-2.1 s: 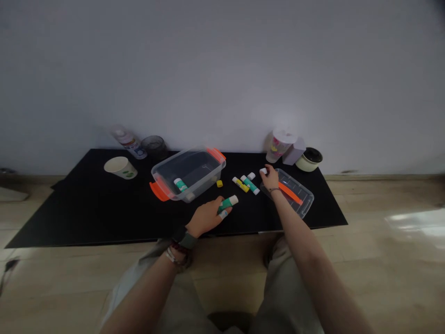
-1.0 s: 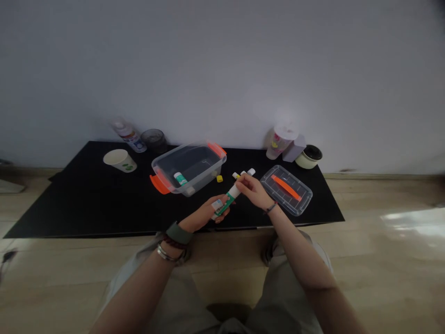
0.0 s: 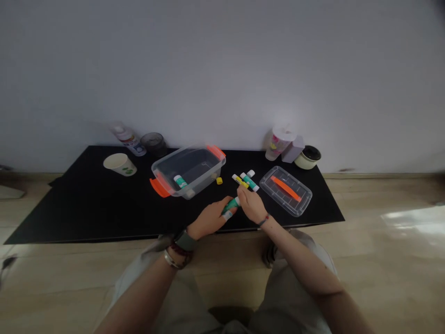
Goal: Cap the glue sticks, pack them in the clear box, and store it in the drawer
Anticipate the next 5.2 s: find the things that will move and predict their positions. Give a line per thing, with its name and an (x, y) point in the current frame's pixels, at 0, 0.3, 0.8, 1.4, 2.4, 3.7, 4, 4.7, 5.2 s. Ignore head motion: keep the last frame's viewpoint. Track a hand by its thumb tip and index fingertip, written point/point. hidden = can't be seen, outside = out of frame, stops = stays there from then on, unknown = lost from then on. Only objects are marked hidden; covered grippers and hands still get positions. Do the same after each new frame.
green and white glue stick: (231, 205) (233, 210) (235, 217) (234, 218) (232, 209) hidden hidden (185, 180) (185, 180)
left hand: (236, 209)/(235, 206) (238, 208)/(240, 212) (238, 207)/(244, 215) (237, 207)/(244, 214) (238, 209)/(237, 214) (200, 183)/(196, 183) unknown
right hand: (236, 191)/(236, 198) (234, 194)/(235, 200) (234, 197)/(238, 204) (232, 198)/(237, 204) (234, 194)/(237, 198) (230, 199)/(229, 187) (231, 198)/(229, 188) (252, 185)/(252, 181) (251, 186)/(253, 182)

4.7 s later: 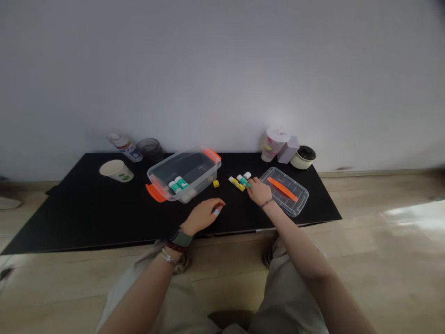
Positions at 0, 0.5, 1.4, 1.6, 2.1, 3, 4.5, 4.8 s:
green and white glue stick: (245, 183) (245, 183) (220, 199) (219, 200) (219, 200) (227, 207) (228, 214) (230, 209)
white glue stick cap: (248, 174) (248, 174) (246, 176) (246, 177) (232, 179) (236, 195) hidden hidden
left hand: (221, 208)/(226, 207) (227, 209)/(231, 206) (224, 191)/(223, 196) (224, 190)/(222, 196) (226, 192)/(225, 198) (234, 207)/(232, 209) (234, 216)/(233, 214) (232, 212)/(231, 205)
right hand: (248, 187)/(249, 183) (248, 188)/(251, 184) (252, 181)/(245, 174) (251, 180)/(246, 177) (235, 177)/(233, 180) (232, 195)/(236, 196) (232, 197)/(233, 203) (230, 194)/(235, 201)

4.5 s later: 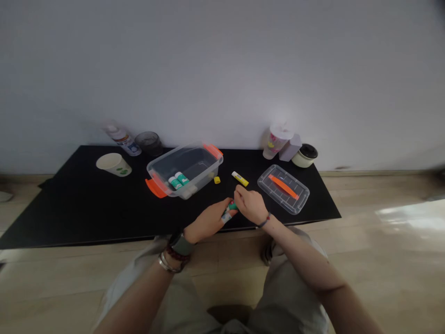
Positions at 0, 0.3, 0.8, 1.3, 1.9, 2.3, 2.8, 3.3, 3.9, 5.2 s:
green and white glue stick: (230, 211) (233, 206) (230, 209) (228, 211) (198, 171) (193, 174) hidden hidden (189, 176) (189, 176)
yellow glue stick: (240, 178) (240, 178) (240, 178) (240, 178) (240, 178) (240, 178) (240, 178) (240, 178) (239, 178) (214, 193)
left hand: (236, 213)/(235, 211) (234, 209)/(233, 202) (232, 213)/(230, 206) (234, 213)/(234, 209) (198, 177)/(199, 166) (192, 177)/(196, 173) (198, 182)/(199, 178) (198, 171)/(202, 166) (221, 201)/(226, 200) (218, 198)/(216, 199)
right hand: (234, 194)/(235, 200) (233, 191)/(237, 199) (230, 197)/(234, 201) (229, 198)/(233, 202) (232, 190)/(234, 185) (226, 196)/(231, 190) (222, 200)/(227, 195) (229, 193)/(234, 189) (240, 189)/(238, 185) (222, 186)/(215, 179)

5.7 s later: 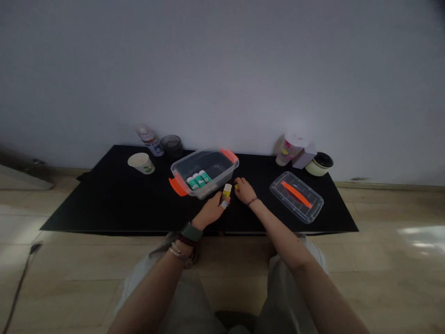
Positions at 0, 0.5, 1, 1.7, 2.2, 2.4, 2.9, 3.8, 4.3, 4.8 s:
yellow glue stick: (226, 194) (239, 196) (242, 205) (246, 205) (242, 204) (245, 206) (248, 204) (253, 197) (229, 168) (248, 180)
yellow glue stick cap: (236, 187) (244, 183) (250, 189) (247, 197) hidden hidden hidden (245, 189) hidden hidden
left hand: (229, 199)/(226, 200) (241, 196)/(238, 201) (238, 197)/(243, 205) (244, 200)/(242, 211) (242, 206)/(244, 201) (245, 204)/(245, 208) (245, 203)/(246, 204) (237, 199)/(238, 190) (215, 171)/(218, 169) (219, 181)/(220, 181)
right hand: (236, 190)/(233, 183) (244, 185)/(244, 182) (246, 195)/(248, 186) (247, 188)/(249, 195) (243, 189)/(245, 196) (245, 188)/(249, 197) (245, 190)/(249, 196) (243, 193)/(242, 188) (248, 187)/(246, 180) (249, 187)/(246, 182)

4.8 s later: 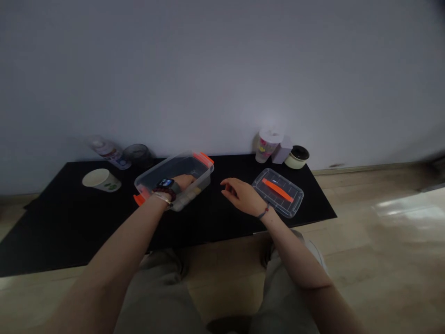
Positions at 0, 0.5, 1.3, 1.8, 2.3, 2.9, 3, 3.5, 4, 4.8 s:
yellow glue stick: (209, 194) (234, 213) stops
clear box with orange latches: (175, 181) (191, 184) (219, 190) (221, 191) (222, 190) (223, 190) (223, 190) (230, 190) stops
clear lid with orange handle: (278, 191) (278, 191) (279, 192) (277, 190) (277, 190) (282, 170) (277, 169) (243, 173) (227, 185) (226, 186)
right hand: (224, 192)/(221, 187) (230, 192)/(227, 190) (277, 178)/(279, 179) (279, 190)/(280, 187) (278, 193)/(279, 187) (284, 174)/(286, 169) (277, 174)/(278, 168) (248, 178)/(247, 170) (232, 187)/(231, 180) (228, 189)/(224, 183)

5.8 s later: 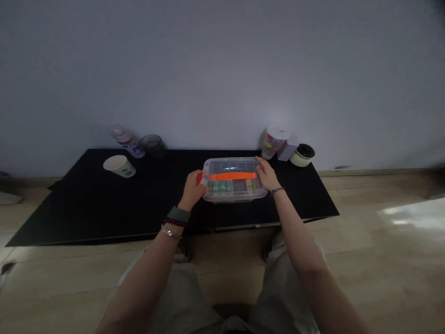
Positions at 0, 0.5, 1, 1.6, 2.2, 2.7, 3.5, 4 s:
left hand: (203, 180)/(204, 172) (204, 179)/(204, 173) (203, 180)/(204, 174) (204, 177)/(204, 173) (204, 176)/(203, 173) (204, 172)/(202, 167) (205, 174)/(202, 169) (208, 178)/(206, 163)
right hand: (257, 167)/(254, 157) (257, 167)/(255, 157) (262, 168)/(258, 167) (263, 170)/(261, 170) (263, 178)/(261, 169) (261, 176)/(259, 169) (259, 174)/(259, 166) (258, 172)/(257, 162)

